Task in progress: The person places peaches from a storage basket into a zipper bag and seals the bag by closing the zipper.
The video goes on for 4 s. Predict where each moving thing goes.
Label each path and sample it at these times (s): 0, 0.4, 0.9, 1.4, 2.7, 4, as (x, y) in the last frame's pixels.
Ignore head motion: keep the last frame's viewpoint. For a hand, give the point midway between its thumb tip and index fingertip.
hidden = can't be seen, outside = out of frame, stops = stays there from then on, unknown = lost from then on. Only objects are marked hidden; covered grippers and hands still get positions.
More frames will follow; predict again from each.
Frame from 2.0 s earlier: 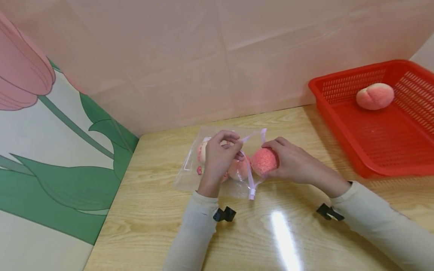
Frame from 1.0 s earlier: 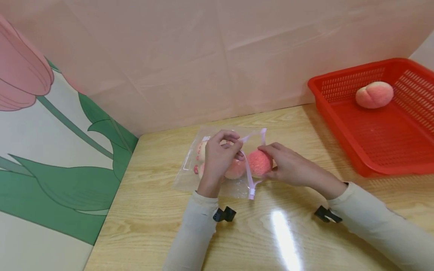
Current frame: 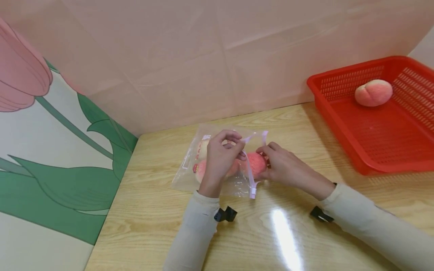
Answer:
pink peach: (253, 165) (253, 166) (249, 164) (247, 164) (239, 164) (240, 165)
right hand: (265, 166) (268, 165) (264, 162) (267, 163) (264, 163) (300, 119)

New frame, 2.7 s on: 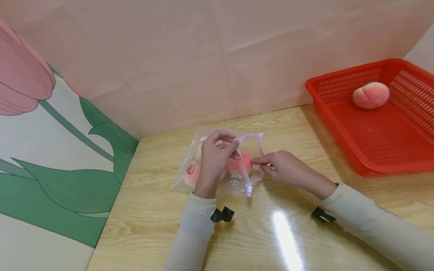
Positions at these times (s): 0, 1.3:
right hand: (264, 165) (298, 120)

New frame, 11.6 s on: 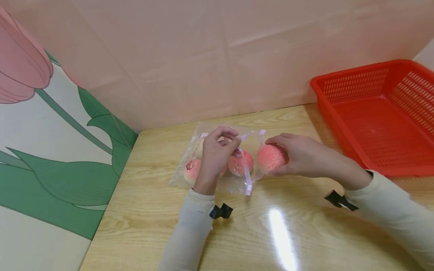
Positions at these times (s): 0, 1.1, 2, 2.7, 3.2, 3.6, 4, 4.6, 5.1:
pink peach: (272, 159) (261, 163) (256, 160) (251, 159) (249, 159) (249, 159) (249, 159) stops
right hand: (276, 160) (267, 162) (265, 157) (263, 157) (261, 157) (262, 157) (262, 158) (260, 158) (259, 157)

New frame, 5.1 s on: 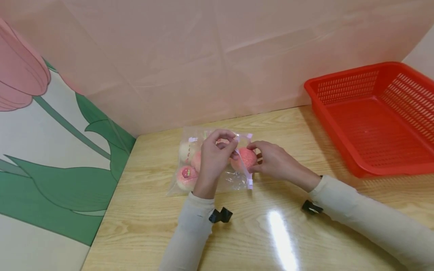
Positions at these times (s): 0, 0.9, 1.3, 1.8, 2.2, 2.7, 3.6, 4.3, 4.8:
clear zipper bag: (212, 160) (210, 160) (210, 160) (210, 161) (210, 161) (212, 161) (212, 161) (212, 161) (221, 158)
pink peach: (243, 160) (241, 162) (240, 163) (236, 169) (233, 172) (235, 173) (237, 176) (236, 173) (234, 170)
left hand: (245, 139) (244, 140) (244, 141) (244, 141) (245, 142) (249, 145) (258, 156) (243, 170) (241, 168)
right hand: (256, 159) (255, 160) (255, 161) (254, 164) (253, 165) (255, 163) (260, 128) (259, 128) (275, 133)

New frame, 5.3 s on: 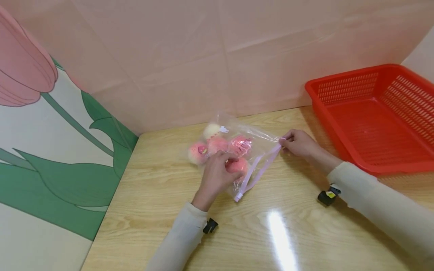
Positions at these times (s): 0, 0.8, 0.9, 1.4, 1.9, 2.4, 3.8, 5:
clear zipper bag: (232, 154) (235, 151) (235, 151) (245, 148) (251, 144) (253, 143) (251, 142) (250, 138)
pink peach: (240, 146) (242, 147) (243, 147) (249, 148) (255, 145) (255, 145) (258, 144) (261, 148)
pink peach: (237, 167) (236, 167) (236, 167) (236, 166) (234, 157) (232, 154) (235, 150) (236, 154)
left hand: (249, 167) (247, 168) (247, 169) (245, 165) (242, 157) (238, 155) (224, 167) (223, 165)
right hand: (288, 141) (284, 138) (285, 139) (294, 147) (298, 154) (300, 155) (301, 164) (302, 152)

